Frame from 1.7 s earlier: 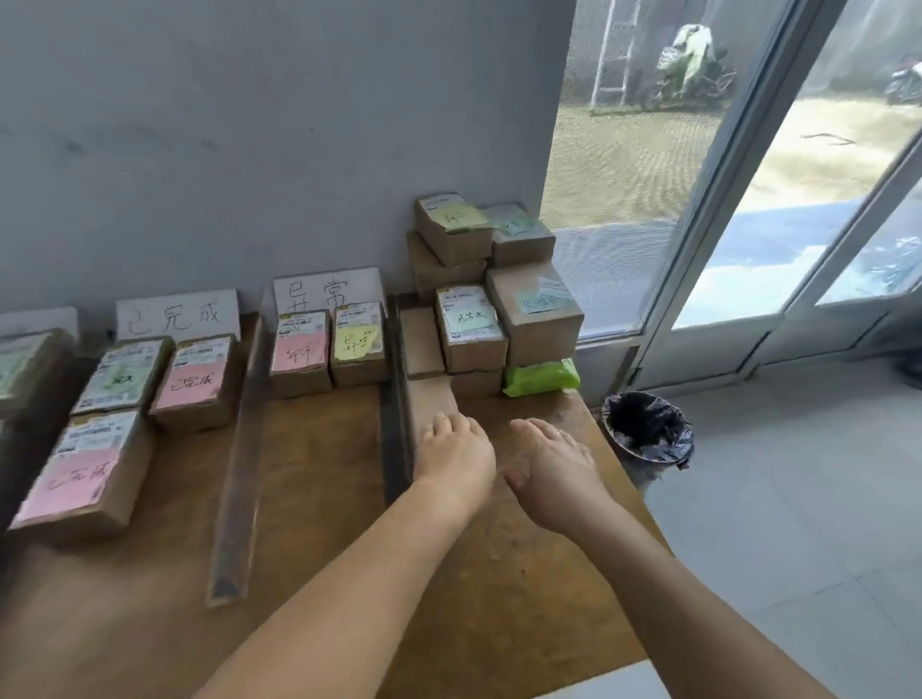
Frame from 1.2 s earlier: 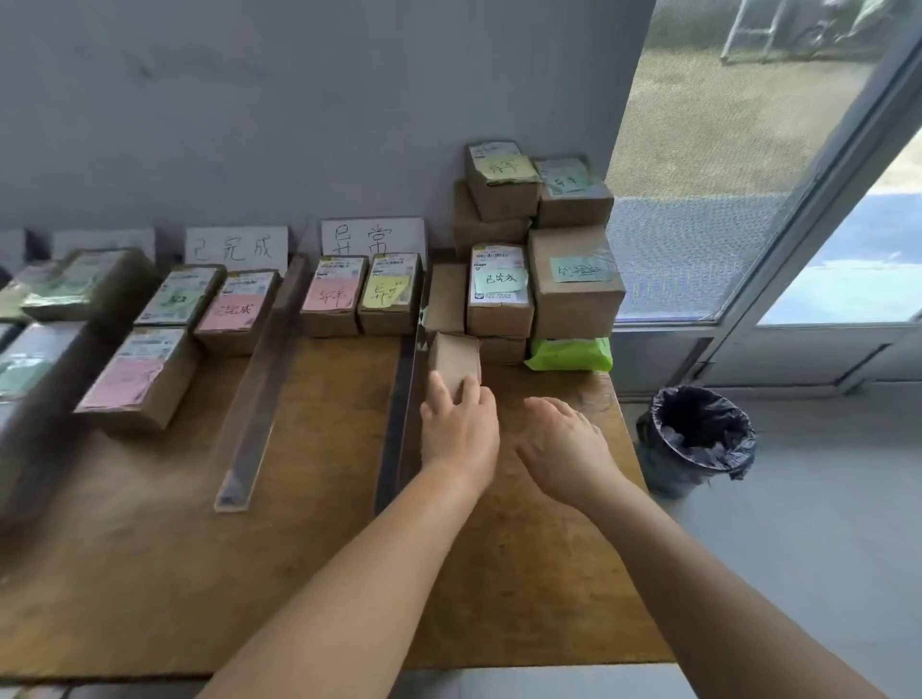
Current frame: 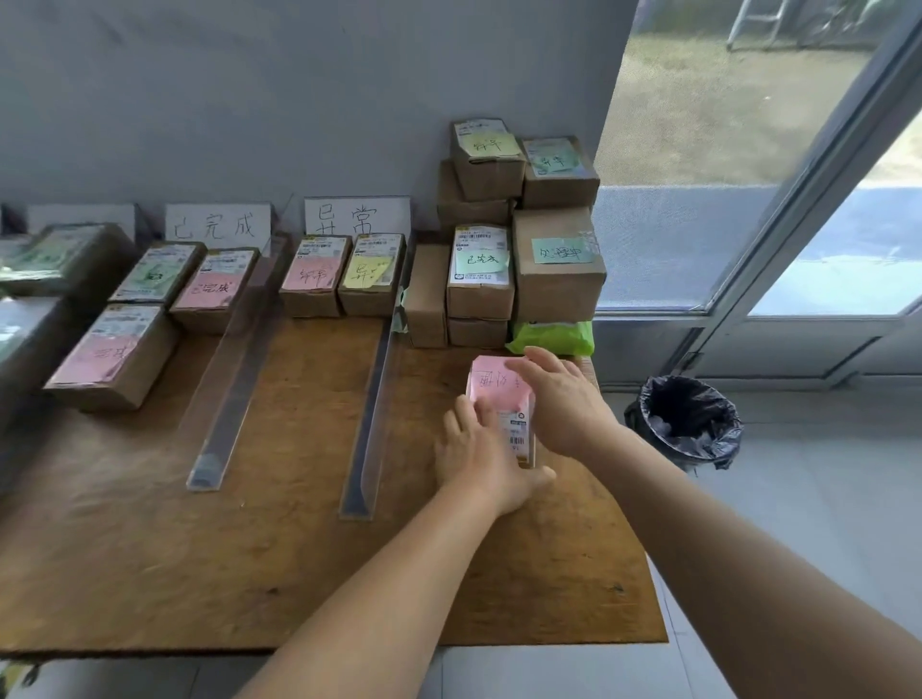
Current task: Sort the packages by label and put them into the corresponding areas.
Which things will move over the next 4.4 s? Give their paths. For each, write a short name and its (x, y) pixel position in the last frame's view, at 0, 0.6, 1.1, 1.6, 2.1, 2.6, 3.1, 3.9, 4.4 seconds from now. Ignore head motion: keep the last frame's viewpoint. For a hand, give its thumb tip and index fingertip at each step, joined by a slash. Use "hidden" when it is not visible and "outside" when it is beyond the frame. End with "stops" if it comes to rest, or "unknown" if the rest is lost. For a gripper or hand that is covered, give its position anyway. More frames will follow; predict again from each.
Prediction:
small cardboard box with pink note: (501, 406) (495, 393) (508, 384) (508, 384) (508, 384) (508, 384) (508, 384) (495, 398) (483, 364)
large cardboard box with green note: (558, 261) (558, 261) (558, 261) (558, 251) (561, 253) (591, 289) (592, 380) (576, 398) (597, 368)
left hand: (553, 464)/(483, 388) (475, 402)/(464, 365) (478, 354)/(477, 303) (539, 283)/(520, 236) (546, 280)/(522, 247) (552, 336)/(547, 289) (571, 432)/(552, 380) (487, 417)/(450, 399) (467, 390)/(423, 351)
right hand: (542, 404)/(507, 351) (519, 416)/(542, 412) (545, 329)/(572, 299) (563, 270)/(598, 262) (570, 271)/(591, 266) (582, 331)/(652, 290) (583, 432)/(660, 387) (593, 406)/(616, 394) (613, 405)/(636, 373)

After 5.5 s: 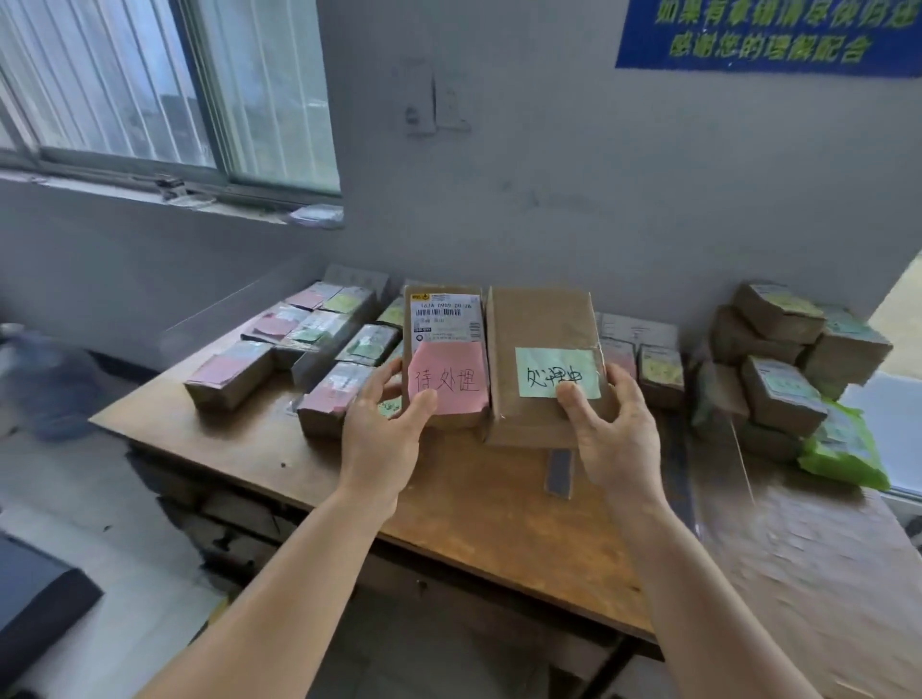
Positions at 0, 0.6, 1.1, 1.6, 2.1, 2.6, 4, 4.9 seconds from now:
small cardboard box with pink note: (445, 355) (298, 289) (266, 264) (300, 290) (311, 291) (265, 292) (270, 375) (277, 370)
large cardboard box with green note: (546, 365) (376, 294) (335, 276) (356, 305) (367, 308) (360, 306) (358, 328) (358, 328)
left hand: (433, 383)/(400, 351) (291, 314)/(273, 295) (263, 283)/(242, 266) (291, 302)/(285, 286) (300, 302)/(293, 286) (250, 303)/(244, 290) (243, 388)/(247, 375) (238, 387)/(256, 359)
right hand: (562, 379)/(598, 353) (356, 323)/(413, 279) (300, 298)/(360, 267) (310, 316)/(387, 301) (326, 318)/(395, 303) (320, 318)/(388, 305) (248, 404)/(258, 388) (248, 385)/(258, 366)

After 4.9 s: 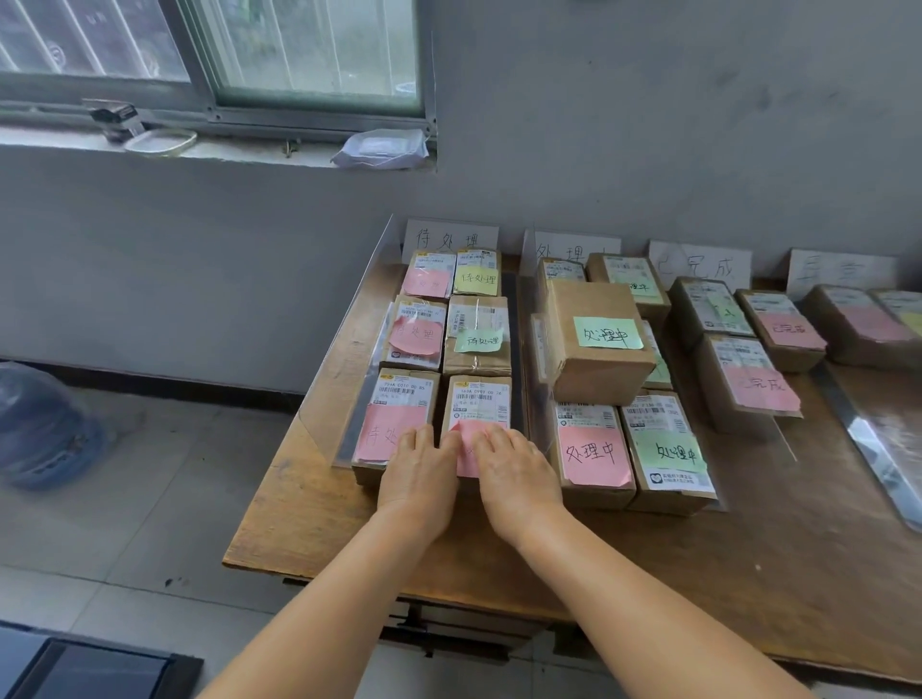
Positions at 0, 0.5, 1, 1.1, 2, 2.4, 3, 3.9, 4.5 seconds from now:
small cardboard box with pink note: (477, 418) (453, 411) stops
left hand: (455, 467)/(459, 414) (548, 446)/(544, 370) (921, 562)/outside outside outside outside outside outside outside
right hand: (479, 465)/(470, 427) (563, 463)/(578, 378) outside outside outside outside outside outside outside

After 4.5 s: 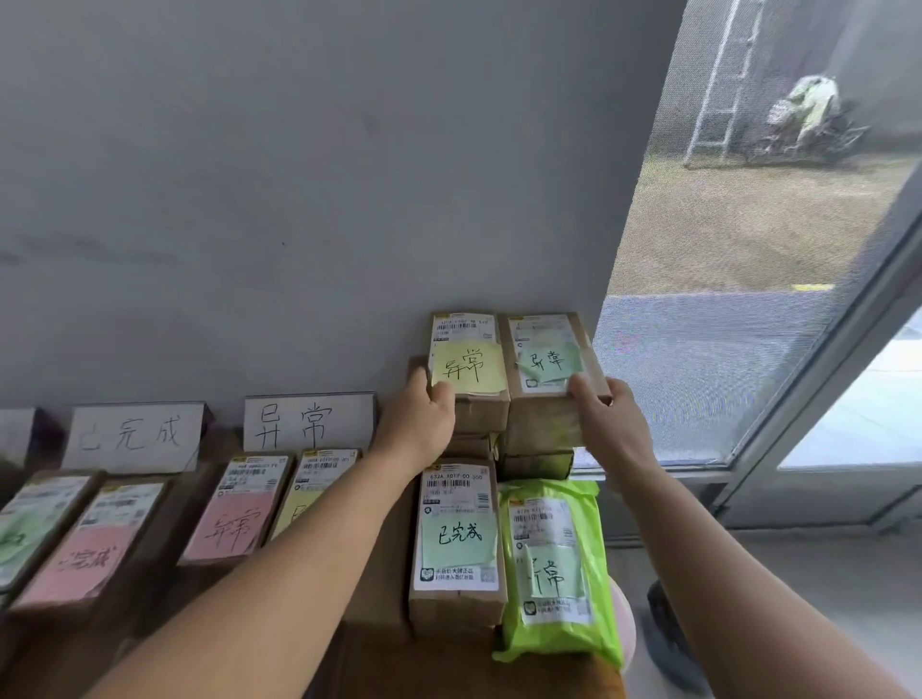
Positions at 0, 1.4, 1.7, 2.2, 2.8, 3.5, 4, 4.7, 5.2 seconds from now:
small cardboard box with yellow note: (468, 369) (29, 565) outside outside outside outside (150, 679) stops
medium cardboard box with shipping label and green note: (550, 378) (206, 564) outside outside outside outside (250, 693) (254, 672) (254, 672)
left hand: (441, 378)/(447, 365) outside outside outside outside outside outside outside/(131, 682) outside/(203, 679)
right hand: (574, 378)/(583, 385) (215, 622)/(288, 567) outside/(204, 672) outside outside outside outside/(221, 688) outside/(204, 681) outside/(326, 683)

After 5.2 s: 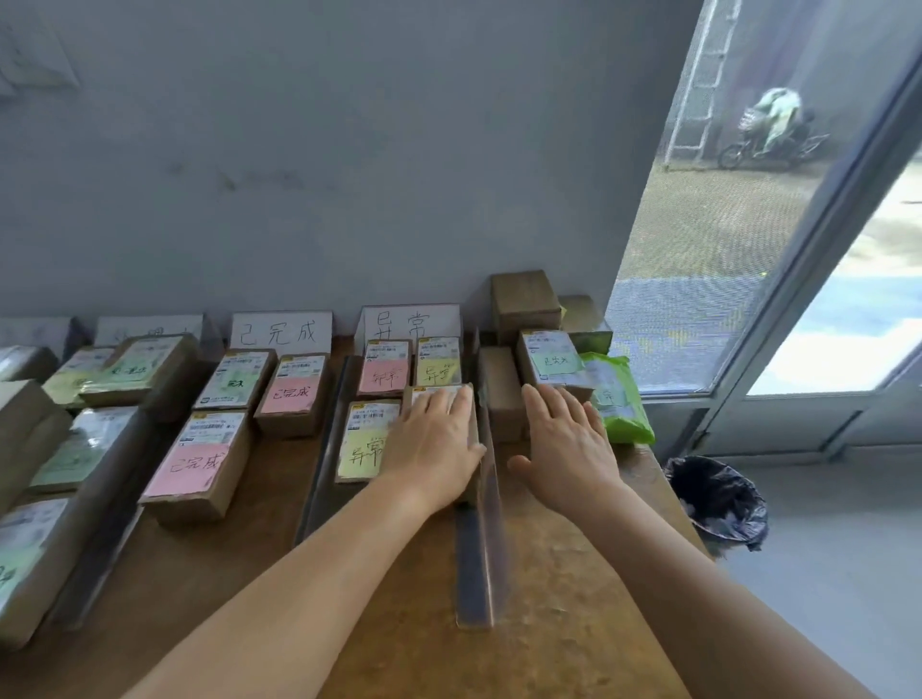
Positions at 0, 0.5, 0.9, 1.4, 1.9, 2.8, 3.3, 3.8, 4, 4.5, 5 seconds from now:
small cardboard box with green note: (553, 363) (553, 363) (552, 360) (563, 363) (564, 376) (602, 518) (620, 581) (646, 559) (655, 530) (519, 500) (223, 525)
bright green mailer bag: (615, 398) (615, 398) (615, 398) (615, 398) (604, 395) (663, 528) (688, 572) (724, 539) (739, 504) (644, 460) (413, 519)
left hand: (486, 428)/(468, 367) (572, 376)/(545, 349) (555, 369)/(533, 375) (562, 374)/(539, 363) (562, 385)/(533, 366) (597, 537)/(566, 499) (616, 608)/(576, 558) (647, 604)/(605, 549) (660, 581)/(616, 524) (510, 569)/(465, 504) (172, 601)/(139, 533)
right hand: (508, 446)/(529, 370) (575, 385)/(600, 348) (570, 380)/(582, 379) (588, 388)/(590, 373) (636, 430)/(640, 412) (726, 595)/(709, 555) (740, 612)/(742, 613) (764, 596)/(761, 560) (781, 572)/(783, 527) (676, 520)/(694, 482) (440, 561)/(466, 508)

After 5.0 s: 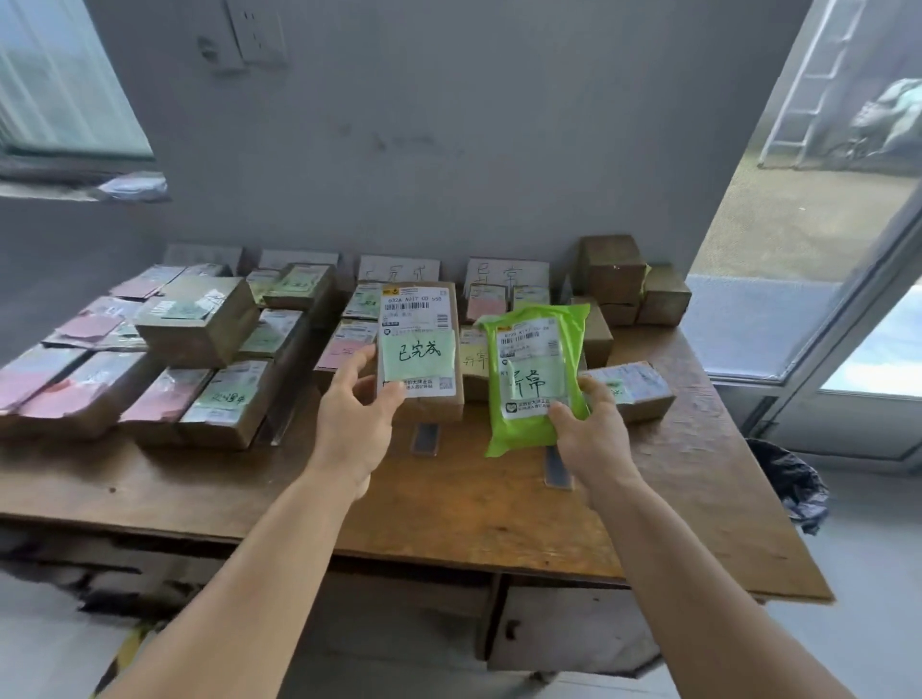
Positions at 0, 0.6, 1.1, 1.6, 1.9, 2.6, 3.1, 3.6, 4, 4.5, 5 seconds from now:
small cardboard box with green note: (419, 349) (368, 386) (375, 404) (388, 412) (388, 397) (398, 353) stops
bright green mailer bag: (534, 376) (476, 437) (480, 436) stops
left hand: (400, 378)/(378, 340) (345, 412)/(326, 380) (355, 427)/(337, 398) (367, 418)/(352, 395) (366, 411)/(359, 398) (386, 379)/(401, 359) (398, 365)/(398, 325) (474, 374)/(469, 321) (602, 375)/(596, 322) (649, 411)/(638, 375) (648, 401)/(624, 371)
right hand: (556, 398)/(574, 372) (493, 449)/(516, 437) (469, 479)/(467, 430) (393, 414)/(397, 366) (393, 437)/(388, 415) (407, 373)/(408, 360) (416, 370)/(413, 329) (483, 395)/(502, 339) (601, 396)/(620, 343) (685, 400)/(683, 375) (679, 387)/(674, 380)

